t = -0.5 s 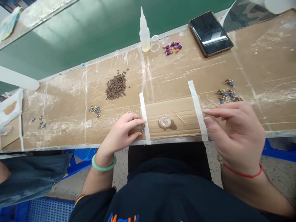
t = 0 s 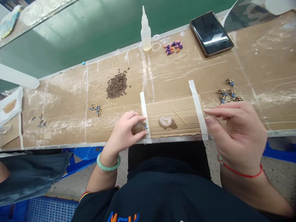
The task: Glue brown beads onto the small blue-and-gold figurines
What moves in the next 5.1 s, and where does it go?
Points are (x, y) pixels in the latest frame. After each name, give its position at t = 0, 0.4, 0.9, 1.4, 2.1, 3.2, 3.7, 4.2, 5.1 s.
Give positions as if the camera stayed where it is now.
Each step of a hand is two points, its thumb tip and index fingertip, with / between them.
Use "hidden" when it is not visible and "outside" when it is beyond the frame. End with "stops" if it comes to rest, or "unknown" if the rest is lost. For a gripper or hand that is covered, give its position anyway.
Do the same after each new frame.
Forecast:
small brown bead: hidden hidden hidden hidden (163, 138) hidden hidden hidden (164, 145)
left hand: (145, 130)/(146, 121) (116, 108)/(117, 107) (123, 94)/(126, 95) (123, 94)/(125, 96) (167, 140)/(159, 135) (163, 125)/(160, 133) unknown
right hand: (205, 118)/(204, 113) (201, 150)/(207, 151) (187, 151)/(186, 150) (187, 148)/(186, 150) (172, 145)/(167, 149) (169, 137)/(161, 134) unknown

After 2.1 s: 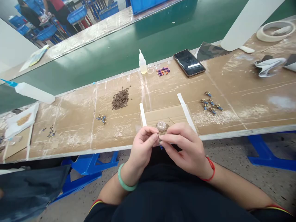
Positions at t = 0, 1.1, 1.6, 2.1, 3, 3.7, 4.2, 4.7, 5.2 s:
small brown bead: (158, 135) hidden hidden hidden (158, 140) hidden hidden (142, 140) (138, 139)
left hand: (160, 135)/(155, 135) (158, 126)/(156, 132) unknown
right hand: (165, 140)/(160, 141) (163, 134)/(156, 132) unknown

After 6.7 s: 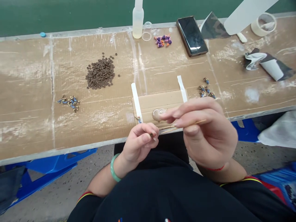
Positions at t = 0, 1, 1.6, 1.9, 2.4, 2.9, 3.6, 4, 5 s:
small brown bead: (152, 136) (154, 136) (154, 137) (155, 136) (157, 135) (157, 135) (157, 136) (135, 142) (97, 166)
wooden toothpick: (187, 125) (174, 148) (199, 127) (177, 112) (178, 116) (182, 142) (179, 111) (179, 105) (170, 110)
left hand: (152, 136)/(153, 137) (155, 136)/(155, 139) (156, 138)/(156, 139) (157, 137)/(157, 138) (159, 135)/(159, 137) (158, 135)/(156, 139) (159, 137)/(158, 138) (134, 141)/(140, 142) (95, 168)/(103, 165)
right hand: (184, 125)/(172, 126) (172, 142)/(162, 146) (192, 125)/(179, 125) (175, 112)/(170, 113) (175, 116)/(171, 117) (183, 141)/(170, 138) unknown

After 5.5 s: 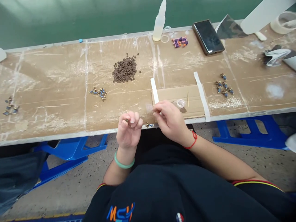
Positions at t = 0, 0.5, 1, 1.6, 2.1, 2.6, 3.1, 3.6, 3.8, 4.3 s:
blue-and-gold figurine: (150, 125) (149, 124) (160, 121) (166, 142) (165, 143) (167, 142) (169, 138) (172, 138) (176, 136) (181, 137)
small brown bead: (127, 121) (127, 119) (135, 122) (161, 141) (162, 142) (164, 141) (165, 136) (169, 136) (171, 133) (177, 132)
left hand: (126, 121)/(130, 120) (124, 119)/(129, 120) (134, 122)/(138, 124) (157, 142)/(163, 139) (160, 146)/(165, 142) (165, 147)/(168, 141) (164, 141)/(171, 135) (167, 143)/(175, 135) (173, 150)/(176, 126) (182, 147)/(180, 128)
right hand: (154, 114)/(152, 115) (151, 122)/(152, 126) (165, 125)/(164, 129) (178, 149)/(173, 159) (177, 148)/(172, 160) (179, 145)/(175, 152) (179, 143)/(176, 146) (181, 145)/(179, 146) (188, 146)/(184, 150) (191, 146)/(184, 150)

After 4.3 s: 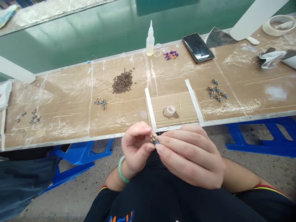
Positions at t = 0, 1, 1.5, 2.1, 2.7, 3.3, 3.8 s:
blue-and-gold figurine: (154, 140) (157, 142) (158, 139) (159, 137) (166, 128) (169, 120) (173, 121)
small brown bead: (152, 136) (155, 141) (157, 136) (159, 134) (168, 127) (175, 114) (178, 117)
left hand: (154, 149)/(153, 133) (158, 153)/(159, 139) (163, 157)/(158, 133) (164, 155)/(161, 134) (155, 148)/(157, 118) (163, 139)/(164, 113) (170, 135)/(175, 118)
right hand: (163, 148)/(158, 152) (166, 152)/(162, 155) (168, 152)/(164, 154) (168, 149)/(164, 149) (174, 133)/(182, 137) (184, 121)/(190, 121) (188, 120)/(198, 121)

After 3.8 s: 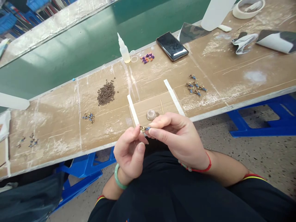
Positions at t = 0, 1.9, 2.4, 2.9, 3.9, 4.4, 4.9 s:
blue-and-gold figurine: (144, 129) (208, 89) stops
blue-and-gold figurine: hidden hidden hidden hidden (128, 124) (138, 124) (138, 124)
left hand: (141, 145)/(139, 129) (75, 131)/(74, 130) (90, 123)/(93, 121) (91, 124)/(94, 125) (126, 123)/(125, 121) (134, 119)/(136, 118) (140, 124)/(135, 121)

